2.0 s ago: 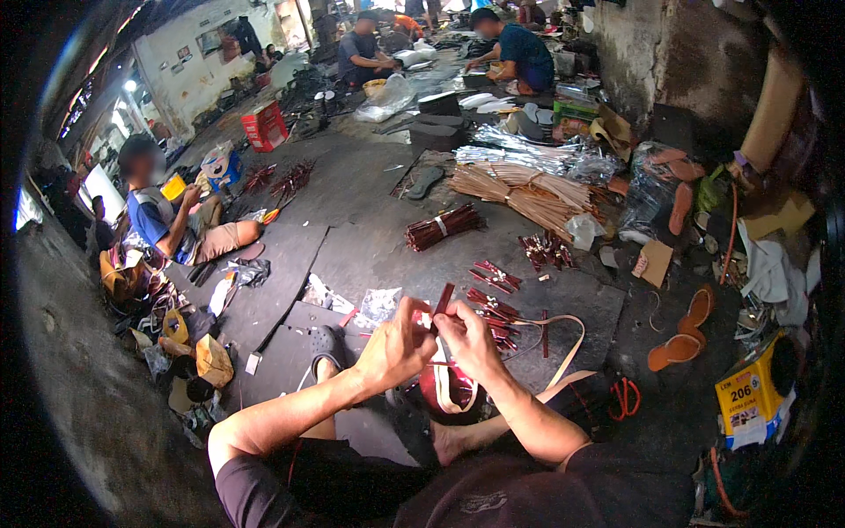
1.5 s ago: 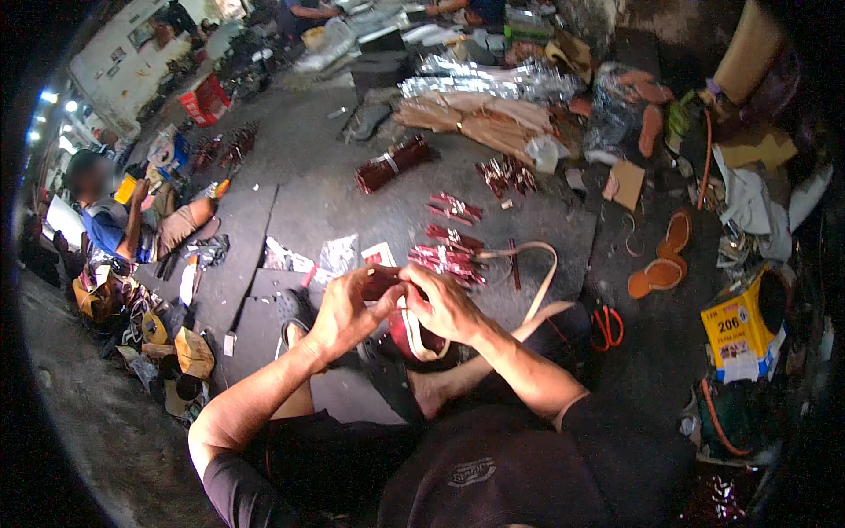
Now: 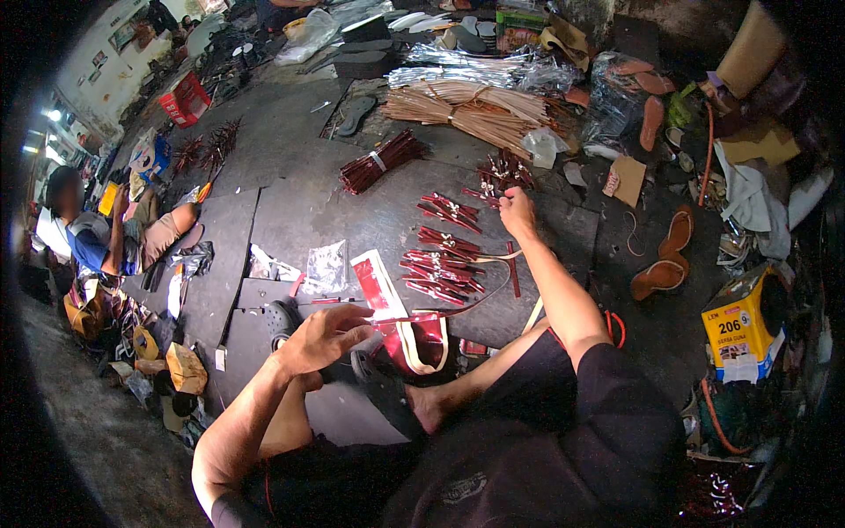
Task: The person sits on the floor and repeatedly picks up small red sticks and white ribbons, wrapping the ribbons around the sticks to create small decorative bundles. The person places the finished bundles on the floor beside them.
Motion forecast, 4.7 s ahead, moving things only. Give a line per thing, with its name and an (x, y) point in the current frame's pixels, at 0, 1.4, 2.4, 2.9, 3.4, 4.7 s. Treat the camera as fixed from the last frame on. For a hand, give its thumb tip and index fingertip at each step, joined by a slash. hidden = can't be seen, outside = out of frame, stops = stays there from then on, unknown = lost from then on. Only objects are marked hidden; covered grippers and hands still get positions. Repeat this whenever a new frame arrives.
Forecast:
dark red strip with pale band: (491, 197) (397, 276) hidden hidden hidden hidden
dark red strip with pale band: hidden hidden (437, 200) (376, 276) (363, 272) (375, 295)
left hand: (369, 332)/(370, 314) (371, 304)/(366, 284) (365, 306)/(366, 292) (339, 268)/(358, 275) (353, 281)/(368, 277) (378, 318)/(374, 296)
right hand: (501, 195)/(504, 193) (424, 281)/(420, 277) (461, 214)/(460, 218) (409, 291)/(409, 283) (383, 292)/(384, 279) (387, 297)/(383, 284)

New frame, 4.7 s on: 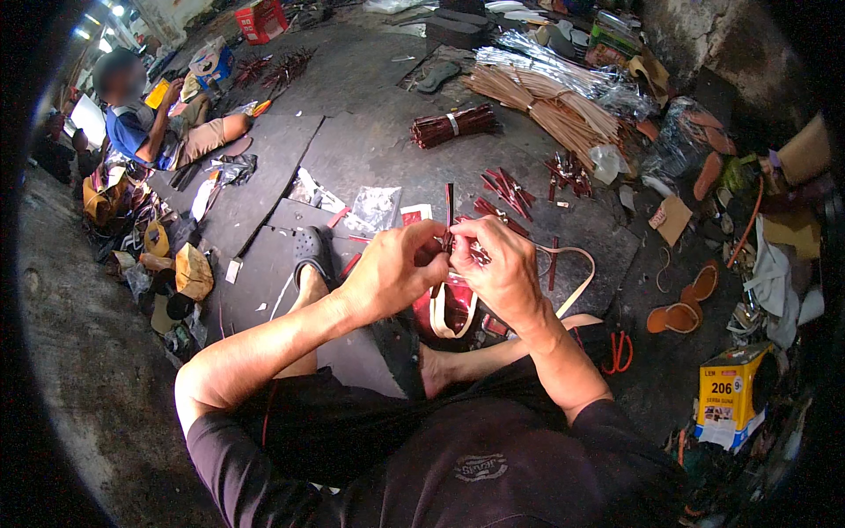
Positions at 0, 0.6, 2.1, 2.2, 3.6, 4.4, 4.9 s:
dark red strip with pale band: (448, 235) (443, 223) (433, 241) (433, 242) (525, 198) hidden hidden
dark red strip with pale band: hidden hidden hidden hidden hidden (462, 211) (439, 225)
left hand: (444, 258)/(444, 236) (432, 224)/(439, 212) (430, 246)/(422, 235) (430, 246)/(422, 236) (411, 263)/(415, 252) (429, 226)/(436, 220) (429, 217)/(440, 221)
right hand: (459, 241)/(462, 226) (457, 242)/(461, 224) (438, 250)/(437, 242) (438, 250)/(438, 245) (526, 203)/(533, 203) (496, 234)/(490, 232) (453, 242)/(459, 223)

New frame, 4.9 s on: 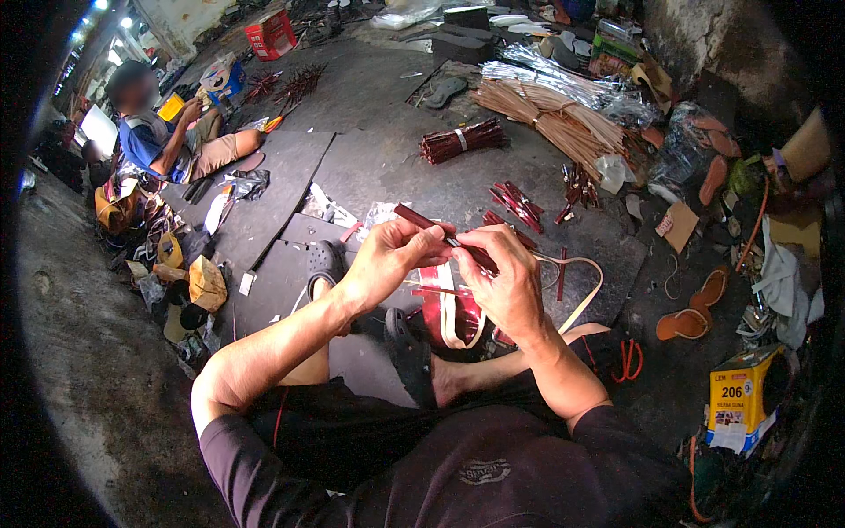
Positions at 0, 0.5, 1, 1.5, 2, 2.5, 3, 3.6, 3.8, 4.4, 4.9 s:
dark red strip with pale band: (449, 239) (447, 245) (447, 244) (454, 248) (538, 215) hidden hidden hidden hidden hidden hidden
dark red strip with pale band: hidden hidden hidden hidden hidden (561, 210) (436, 231) (450, 251) (510, 221) hidden hidden
dark red strip with pale band: hidden hidden hidden hidden hidden hidden hidden hidden hidden (574, 187) (543, 181)
left hand: (439, 231)/(450, 235) (442, 252)/(438, 246) (442, 249)/(440, 243) (435, 256)/(431, 239) (428, 270)/(430, 259) (437, 271)/(440, 261) (427, 223)/(440, 224) (428, 261)/(426, 251) (428, 276)/(427, 264) (430, 273)/(432, 263) (440, 264)/(443, 253)
right hand: (462, 255)/(468, 237) (455, 255)/(461, 248) (450, 254)/(456, 250) (472, 260)/(469, 254) (553, 213)/(561, 214) (557, 220)/(562, 218) (468, 255)/(467, 242) (467, 261)/(465, 254) (516, 226)/(516, 225) (563, 201)/(568, 196) (552, 216)/(552, 207)

